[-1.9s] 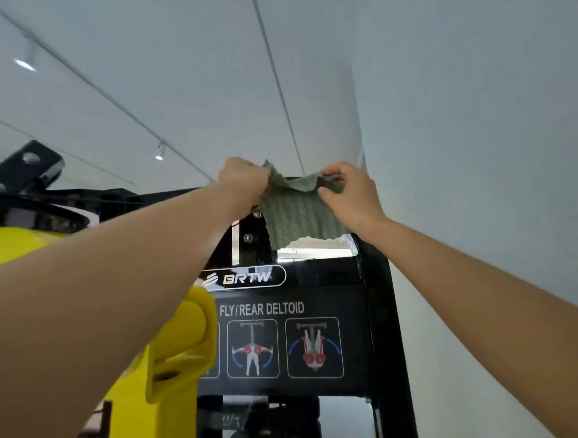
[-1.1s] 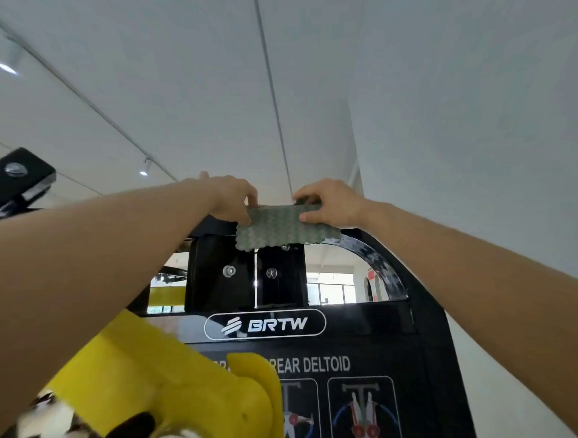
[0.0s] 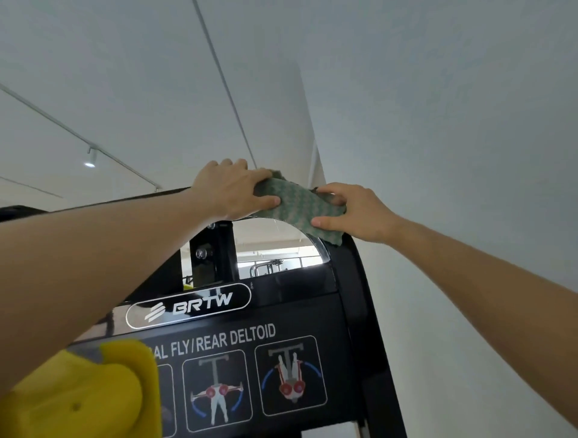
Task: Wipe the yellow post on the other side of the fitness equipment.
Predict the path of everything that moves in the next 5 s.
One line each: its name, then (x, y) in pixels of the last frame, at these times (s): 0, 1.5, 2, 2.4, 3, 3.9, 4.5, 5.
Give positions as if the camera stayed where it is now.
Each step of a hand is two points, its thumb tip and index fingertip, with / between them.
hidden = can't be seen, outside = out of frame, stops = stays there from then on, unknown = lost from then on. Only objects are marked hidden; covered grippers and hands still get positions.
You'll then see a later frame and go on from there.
green cleaning cloth: (299, 206) (373, 317) (372, 352) (384, 409) outside outside outside outside
left hand: (282, 196)/(271, 172) (380, 335)/(368, 275) (374, 366)/(358, 311) (381, 422)/(367, 373) outside outside outside outside
right hand: (311, 224)/(313, 194) (378, 370)/(385, 327) (381, 389)/(386, 329) outside/(395, 374) outside outside outside outside

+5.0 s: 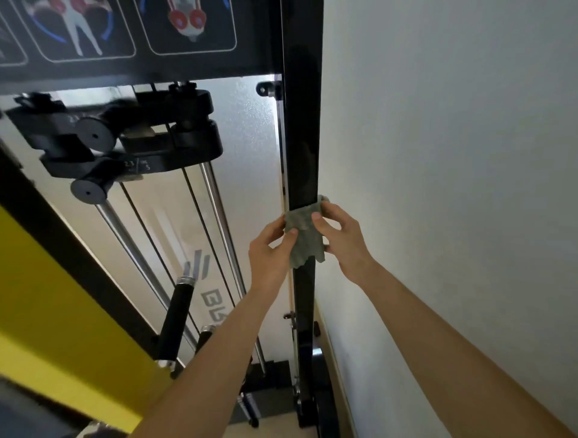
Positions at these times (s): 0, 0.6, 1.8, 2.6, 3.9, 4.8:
green cleaning cloth: (305, 234) (305, 291) (307, 368) (307, 389) (318, 385) (321, 397)
left hand: (294, 230)/(289, 215) (293, 290)/(293, 275) (301, 369)/(298, 356) (303, 394)/(300, 382) (313, 410)/(312, 394) (319, 421)/(319, 407)
right hand: (314, 213)/(315, 202) (314, 281)/(312, 272) (312, 367)/(312, 357) (308, 386)/(309, 381) (318, 390)/(319, 372) (322, 401)/(323, 383)

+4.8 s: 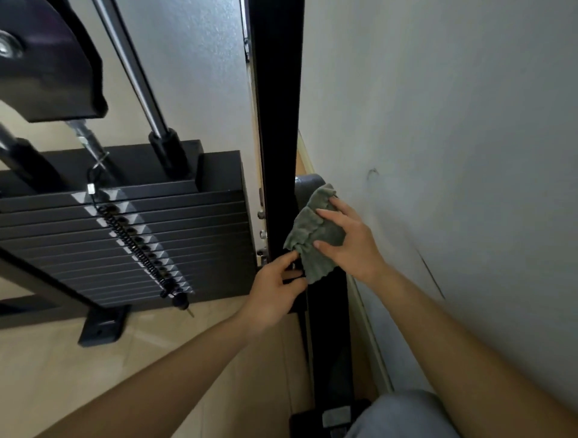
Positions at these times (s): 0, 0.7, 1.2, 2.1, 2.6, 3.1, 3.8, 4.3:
green cleaning cloth: (312, 234) (317, 273) (316, 294) (327, 415) (320, 364) (323, 307) (322, 262) (327, 330)
left hand: (306, 278)/(309, 248) (298, 282)/(297, 273) (297, 297)/(300, 294) (319, 405)/(315, 400) (311, 352)/(311, 341) (307, 293)/(305, 280) (308, 264)/(306, 244) (312, 325)/(310, 321)
right hand: (314, 244)/(318, 212) (322, 282)/(325, 253) (313, 301)/(331, 279) (341, 424)/(348, 418) (334, 364)/(340, 346) (342, 296)/(349, 276) (340, 244)/(335, 233) (348, 317)/(346, 309)

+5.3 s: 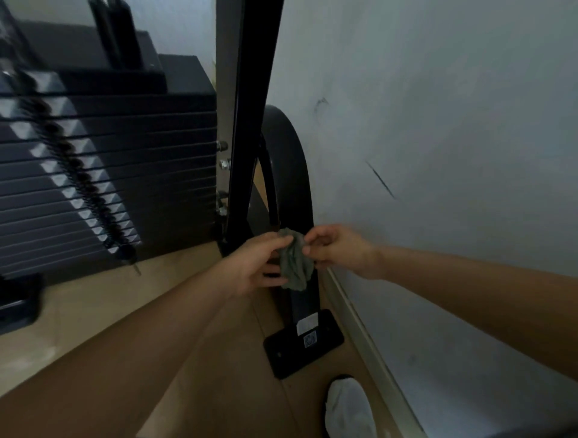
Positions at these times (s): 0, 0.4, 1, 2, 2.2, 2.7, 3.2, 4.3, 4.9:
green cleaning cloth: (294, 259) (258, 225) (257, 193) (265, 219) (271, 243) (262, 218) (275, 277) (259, 189) (272, 269)
left hand: (294, 240)/(296, 240) (254, 211)/(250, 209) (247, 179)/(260, 184) (252, 190)/(270, 204) (259, 208)/(279, 225) (241, 197)/(265, 207) (257, 252)/(281, 273) (236, 176)/(265, 183) (264, 241)/(279, 259)
right hand: (302, 251)/(303, 249) (293, 214)/(293, 189) (284, 217)/(283, 163) (285, 218)/(286, 164) (285, 217)/(287, 163) (288, 222)/(289, 175) (290, 227)/(290, 179) stops

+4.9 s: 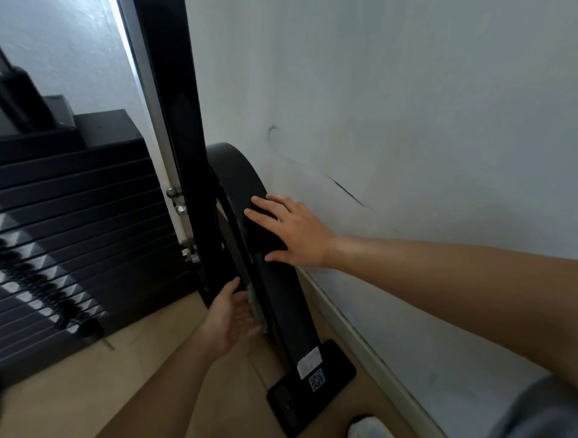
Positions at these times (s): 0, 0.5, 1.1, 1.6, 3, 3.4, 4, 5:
green cleaning cloth: (256, 308) (224, 256) (241, 274) (247, 288) (241, 273) (254, 293) (212, 254) (196, 170)
left hand: (241, 279)/(263, 294) (234, 270)/(238, 269) (247, 294)/(255, 277) (254, 306)/(260, 298) (249, 308)/(250, 274) (252, 316)/(264, 301) (208, 254)/(207, 252) (179, 161)/(190, 160)
right hand: (267, 257)/(251, 207) (254, 241)/(244, 199) (253, 238)/(248, 199) (246, 255)/(248, 200) (247, 253)/(249, 200) (249, 256)/(246, 201) (248, 260)/(244, 200) (222, 171)/(224, 153)

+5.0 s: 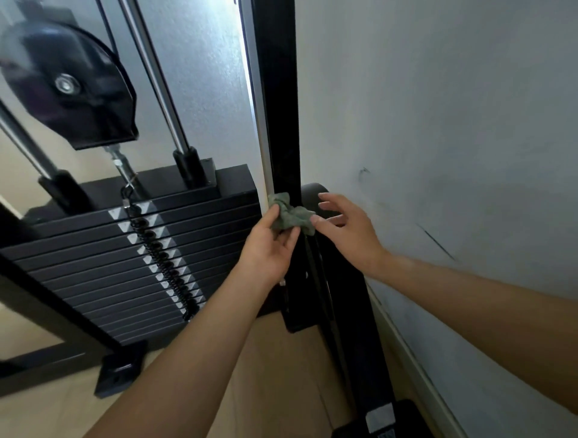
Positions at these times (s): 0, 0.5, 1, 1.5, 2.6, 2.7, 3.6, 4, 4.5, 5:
green cleaning cloth: (291, 215) (295, 190) (285, 166) (284, 128) outside outside hidden hidden hidden hidden
left hand: (279, 207)/(287, 206) (262, 190)/(265, 193) (271, 162)/(257, 145) (278, 117)/(254, 86) outside outside unknown
right hand: (311, 218)/(315, 201) (319, 184)/(321, 178) (294, 175)/(294, 148) (296, 128)/(302, 100) outside outside unknown

